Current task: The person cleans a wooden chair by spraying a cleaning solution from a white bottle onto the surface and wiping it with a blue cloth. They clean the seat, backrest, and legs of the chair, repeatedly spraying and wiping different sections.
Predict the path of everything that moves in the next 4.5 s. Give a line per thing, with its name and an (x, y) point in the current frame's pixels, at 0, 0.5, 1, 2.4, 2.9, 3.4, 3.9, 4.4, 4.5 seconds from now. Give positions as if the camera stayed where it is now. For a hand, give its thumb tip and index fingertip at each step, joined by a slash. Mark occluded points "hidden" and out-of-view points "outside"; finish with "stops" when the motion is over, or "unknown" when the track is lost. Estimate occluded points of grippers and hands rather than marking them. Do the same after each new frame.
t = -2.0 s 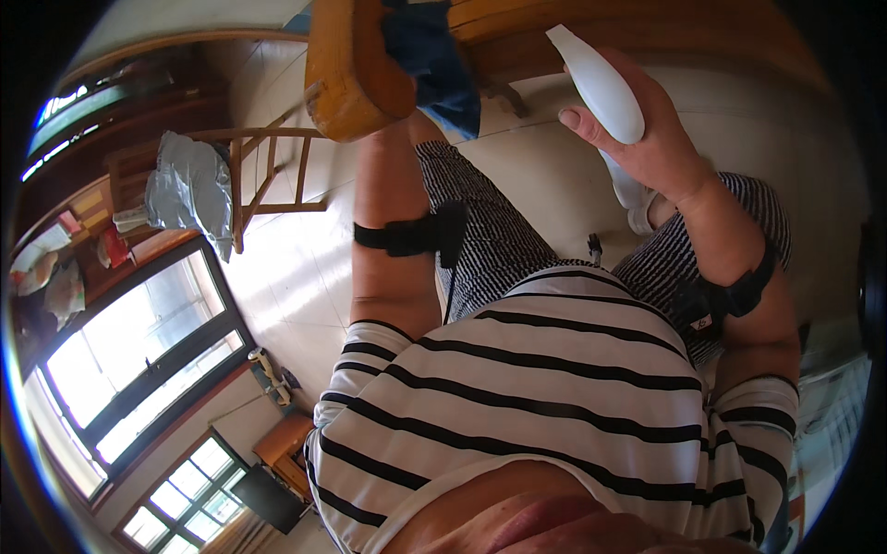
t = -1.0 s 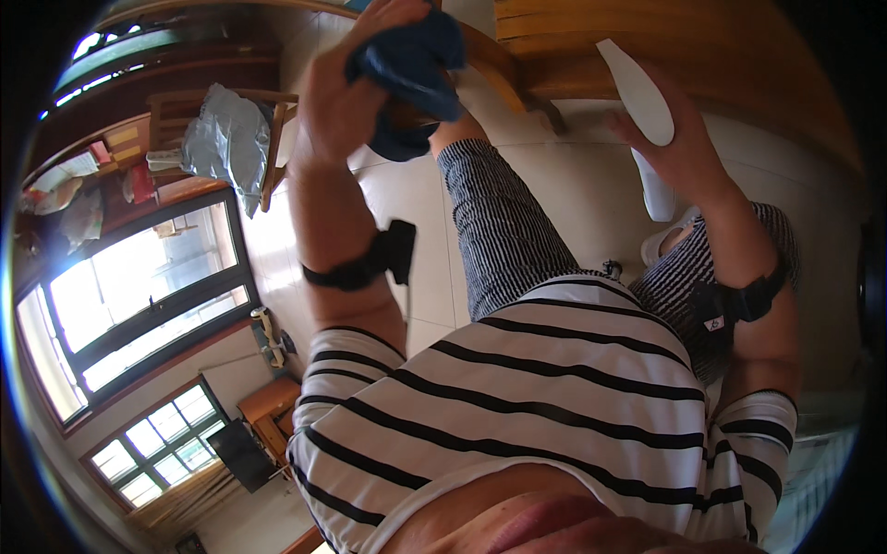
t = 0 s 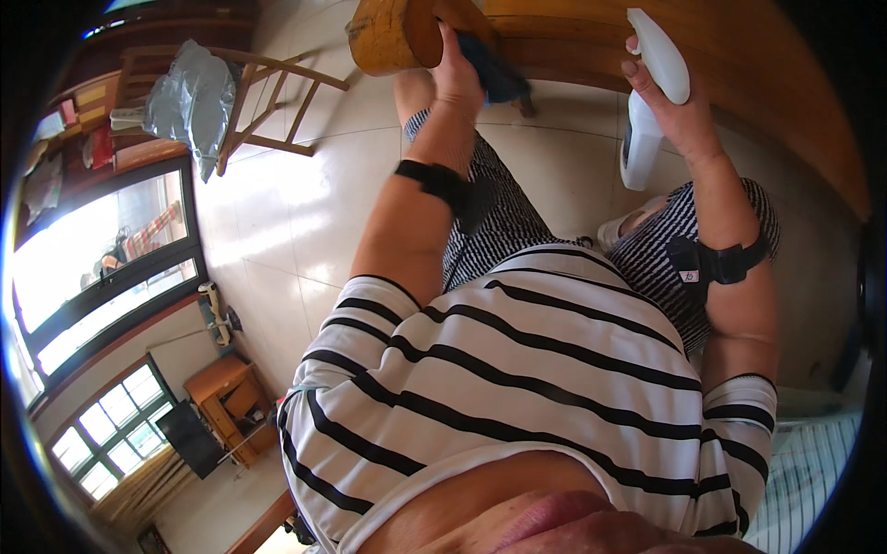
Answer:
white spray bottle: (647, 111) (622, 97) (670, 110) outside outside stops
blue cloth: (492, 69) (532, 61) (562, 38) (566, 17) (567, 30) (533, 38) (541, 66) (553, 54) (551, 51)
left hand: (423, 35)/(439, 24) (544, 59)/(546, 52) (563, 81)/(544, 51) (583, 46)/(567, 16) (570, 71)/(549, 24) (439, 70)/(435, 47) (311, 27)/outside (322, 19)/outside (337, 16)/(357, 1)
right hand: (633, 72)/(632, 46) (659, 38)/(664, 13) (728, 70)/(734, 42) unknown

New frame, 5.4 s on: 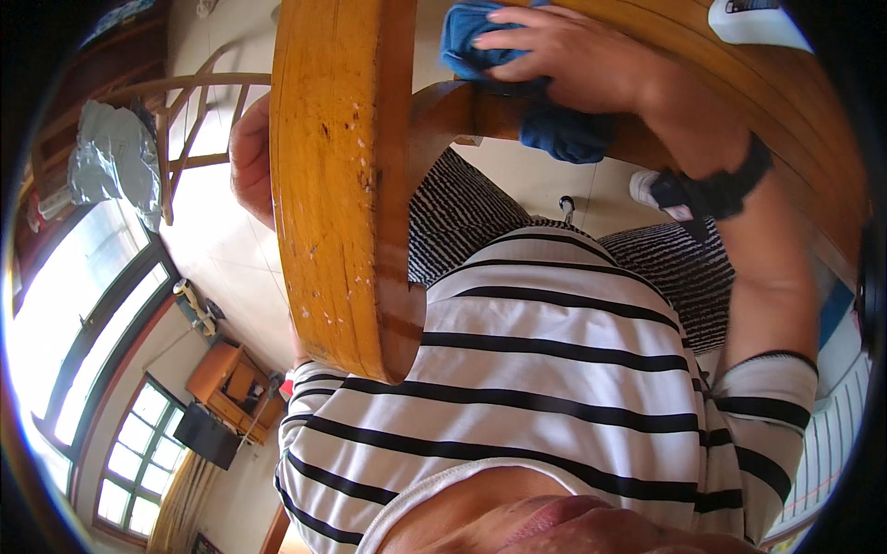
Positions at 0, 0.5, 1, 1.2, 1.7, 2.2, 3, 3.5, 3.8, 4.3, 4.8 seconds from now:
blue cloth: (516, 78) (512, 104) (514, 100) (517, 104) (516, 103) (505, 107) (505, 76) (515, 75) (548, 98) (528, 79) (533, 60)
left hand: (290, 126)/(278, 97) (291, 124)/(294, 90) (270, 134)/(283, 104) (259, 139)/(271, 112) (259, 144)/(272, 119) (268, 142)/(283, 121) (283, 168)/(291, 148) (287, 174)/(295, 156) (286, 171)/(295, 151) (289, 166)/(296, 144) (295, 164)/(304, 147)
right hand: (537, 79)/(509, 72) (457, 69)/(438, 67) (476, 72)/(455, 68) (471, 62)/(454, 66) (466, 69)/(448, 60) (457, 51)/(454, 37) (513, 97)/(515, 67) (524, 89)/(523, 58) (550, 17)/(551, 0) (558, 114)/(548, 89) (539, 107)/(529, 80)

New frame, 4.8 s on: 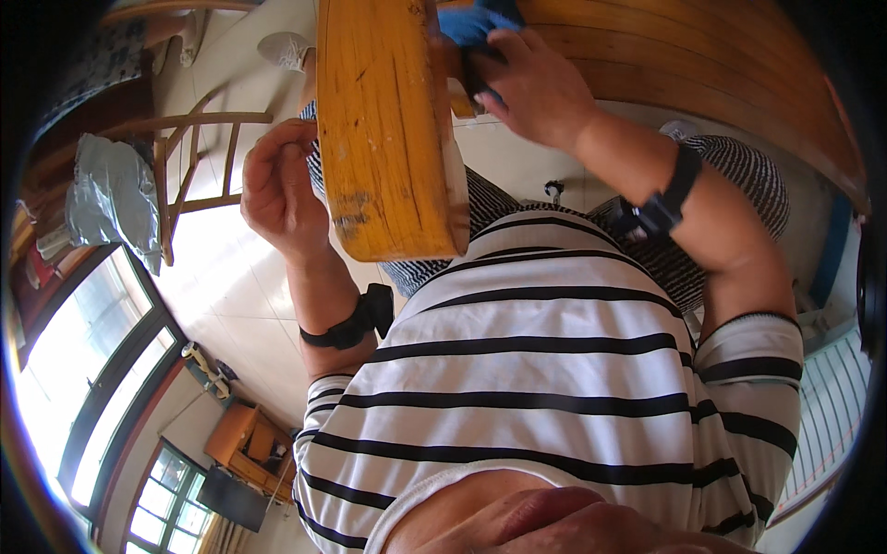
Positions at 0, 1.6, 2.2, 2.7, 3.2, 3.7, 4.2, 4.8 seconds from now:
blue cloth: (480, 36) (426, 7) (434, 35) (484, 53) (686, 54) (529, 26) (536, 43) (541, 41)
left hand: (286, 145)/(294, 128) (303, 128)/(311, 111) (300, 116)/(311, 101) (276, 123)/(291, 94) (315, 131)/(281, 93) (284, 93)/(288, 66) (324, 130)/(340, 113) (318, 39)/(382, 11)
right hand: (496, 75)/(480, 53) outside (459, 40)/(424, 33) (514, 126)/(478, 96) (661, 79)/(663, 56) (521, 72)/(521, 57) (550, 100)/(539, 57) (554, 77)/(542, 44)

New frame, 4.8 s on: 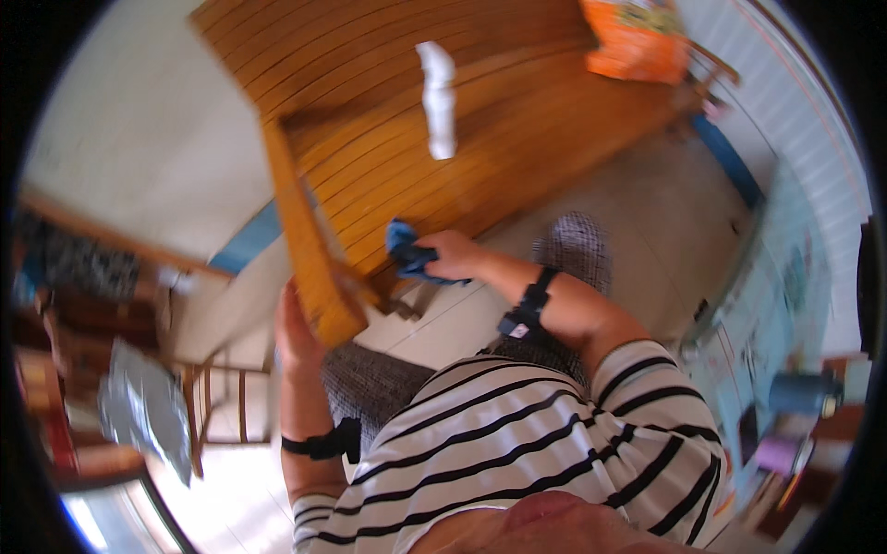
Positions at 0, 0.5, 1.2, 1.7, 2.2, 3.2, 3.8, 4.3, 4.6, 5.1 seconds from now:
blue cloth: (409, 251) (374, 282) (367, 306) (368, 305) (370, 310) (371, 257) (365, 262) (343, 332) (339, 341) (306, 364)
left hand: (285, 288)/(313, 267) (283, 221)/(322, 213) (291, 182)/(330, 170) (313, 181)/(332, 170) (320, 184)/(334, 175) (286, 205)/(305, 184) (283, 208)/(300, 190) (278, 217)/(295, 198) (266, 228)/(283, 209) (227, 260)/(243, 240)
right hand: (427, 269)/(412, 252) (383, 295)/(365, 265) (360, 290)/(358, 264) (361, 294)/(355, 258) (368, 289)/(360, 259) (342, 304)/(344, 281) (337, 307)/(339, 287) (333, 308)/(331, 301) (329, 320)/(330, 311) (295, 338)/(297, 328)

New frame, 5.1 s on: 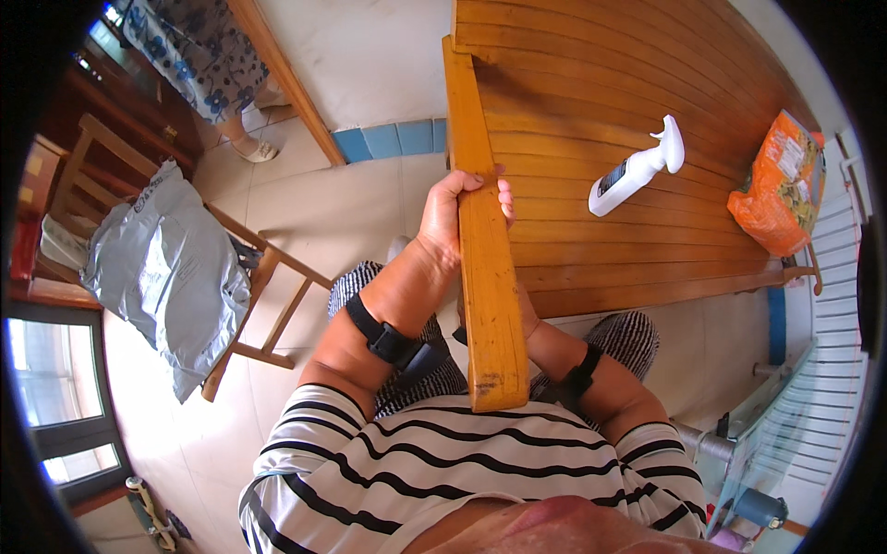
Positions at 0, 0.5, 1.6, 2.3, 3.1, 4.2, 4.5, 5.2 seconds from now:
blue cloth: (460, 334) (459, 284) (382, 323) (550, 247) (378, 307) (287, 252) (284, 245) (314, 304)
left hand: (478, 179)/(503, 169) (409, 188)/(441, 175) (319, 191)/(362, 187) (301, 300)/(258, 260) (277, 312)/(251, 283) (234, 389)/(210, 311) (253, 419)/(230, 334) (297, 444)/(250, 377)
right hand: (467, 301)/(461, 287) (407, 321)/(410, 283) (367, 330)/(369, 288) (555, 252)/(570, 227) (401, 320)/(395, 308) (277, 260)/(274, 234) (292, 253)/(284, 239) (313, 294)/(292, 277)

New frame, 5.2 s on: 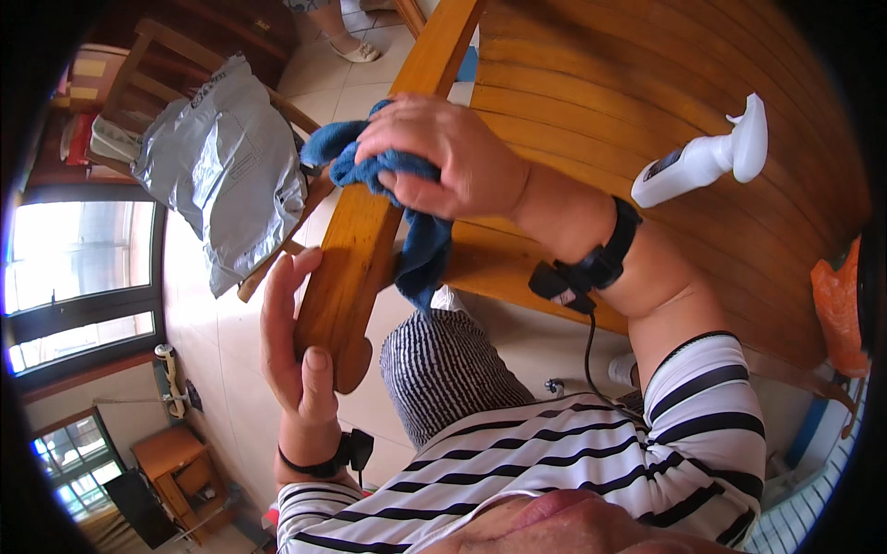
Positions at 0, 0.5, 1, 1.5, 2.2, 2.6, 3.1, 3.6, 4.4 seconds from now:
blue cloth: (388, 180) (494, 22) (500, 29) (529, 32) (502, 80) (548, 234) (486, 254) (684, 255) (626, 282)
left hand: (315, 354)/(283, 257) (332, 367)/(294, 272) (340, 366)/(300, 275) (339, 362)/(308, 278) (325, 370)/(318, 290) (313, 360)/(311, 289) (312, 315)/(314, 276) (304, 299)/(314, 259) (612, 220)/(631, 228)
right hand: (389, 168)/(367, 142) outside outside outside (483, 106)/(478, 85) (558, 270)/(544, 255) (489, 290)/(477, 277) (686, 243)/(692, 226) (715, 223)/(759, 198)

